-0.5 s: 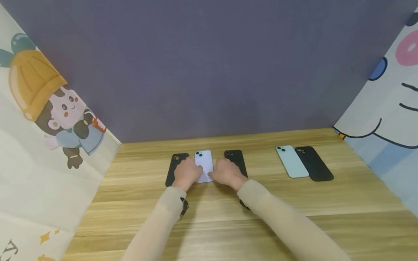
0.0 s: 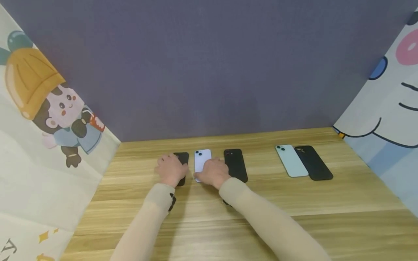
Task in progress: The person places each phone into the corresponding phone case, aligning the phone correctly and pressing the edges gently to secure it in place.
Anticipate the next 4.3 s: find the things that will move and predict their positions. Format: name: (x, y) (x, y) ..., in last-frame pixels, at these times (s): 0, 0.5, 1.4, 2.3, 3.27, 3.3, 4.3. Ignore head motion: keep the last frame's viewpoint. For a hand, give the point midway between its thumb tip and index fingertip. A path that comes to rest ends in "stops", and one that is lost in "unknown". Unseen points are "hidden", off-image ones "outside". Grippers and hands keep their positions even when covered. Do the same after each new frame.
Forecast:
left hand: (179, 163) (179, 170) (179, 169) (185, 164) (196, 170) stops
right hand: (204, 175) (203, 175) (209, 172) stops

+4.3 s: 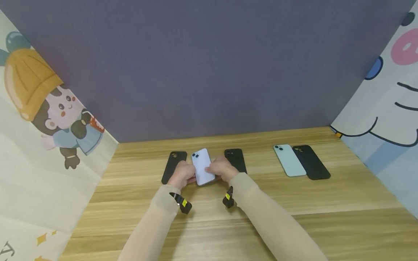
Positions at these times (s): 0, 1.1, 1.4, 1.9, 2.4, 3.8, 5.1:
lavender phone: (204, 167) (212, 163) (216, 162) (217, 158) (218, 155) (227, 153) (230, 154)
left hand: (195, 172) (207, 166) (211, 167) (212, 162) (211, 155) (207, 159) (176, 170)
right hand: (208, 171) (218, 167) (223, 166) (226, 158) (226, 153) (233, 147) (236, 148)

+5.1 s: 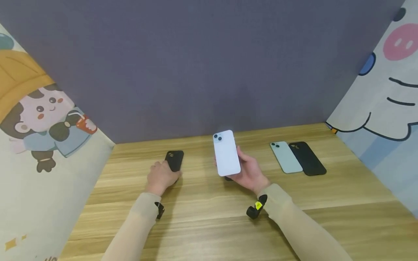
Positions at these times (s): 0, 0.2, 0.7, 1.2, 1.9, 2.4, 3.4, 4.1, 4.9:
black phone case: (172, 166) (174, 165) (185, 160) (197, 154) (212, 155) (219, 157) (219, 157) (221, 158) (216, 155)
left hand: (174, 170) (175, 168) (186, 162) (200, 157) (213, 158) (219, 161) (218, 164) (220, 164) (217, 163)
right hand: (233, 147) (233, 146) (232, 147) (230, 148) (229, 146) (228, 149) (229, 148) (228, 148) (224, 151)

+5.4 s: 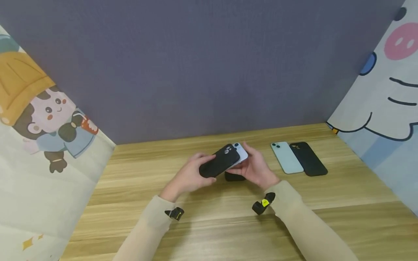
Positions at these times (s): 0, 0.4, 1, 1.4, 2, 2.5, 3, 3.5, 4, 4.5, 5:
lavender phone: (229, 157) (228, 158) (226, 160) (226, 160) (223, 159) (223, 162) (222, 162) (223, 161) (221, 159) stops
left hand: (217, 169) (219, 168) (222, 166) (207, 153) (205, 157) (204, 158) (204, 159) (205, 159) (203, 155) stops
right hand: (239, 145) (238, 148) (236, 148) (240, 146) (238, 146) (238, 147) (238, 150) (238, 151) (240, 147) (238, 164) (240, 165)

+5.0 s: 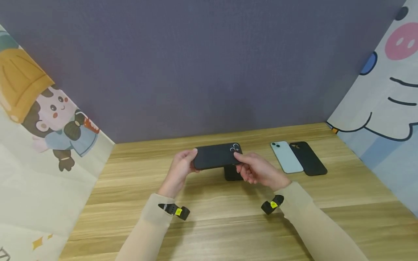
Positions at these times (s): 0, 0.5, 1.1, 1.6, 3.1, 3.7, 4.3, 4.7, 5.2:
lavender phone: (218, 157) (218, 156) (220, 157) (223, 160) (222, 151) (218, 160) (218, 170) (221, 160) (218, 170)
black phone case: (218, 157) (218, 156) (220, 157) (223, 160) (222, 151) (218, 160) (218, 170) (221, 160) (218, 170)
left hand: (200, 153) (201, 153) (202, 154) (205, 160) (214, 163) (209, 156) (200, 154) (198, 157) (202, 156)
right hand: (239, 164) (239, 165) (241, 159) (243, 154) (226, 172) (231, 184) (237, 187) (242, 162) (240, 167)

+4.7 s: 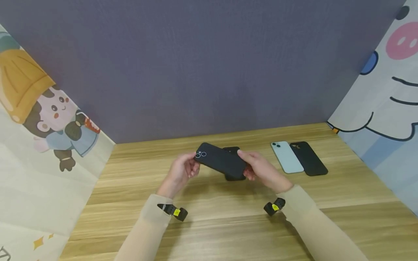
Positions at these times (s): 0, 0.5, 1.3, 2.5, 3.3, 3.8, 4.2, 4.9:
lavender phone: (221, 160) (218, 170) (218, 161) (211, 160) (207, 163) (206, 164) stops
black phone case: (221, 160) (218, 170) (218, 161) (211, 160) (207, 163) (206, 164) stops
left hand: (198, 157) (202, 155) (198, 153) (203, 163) (200, 165) (199, 169) stops
right hand: (241, 162) (240, 167) (240, 162) (223, 165) (217, 169) (215, 171) (215, 175) (212, 173)

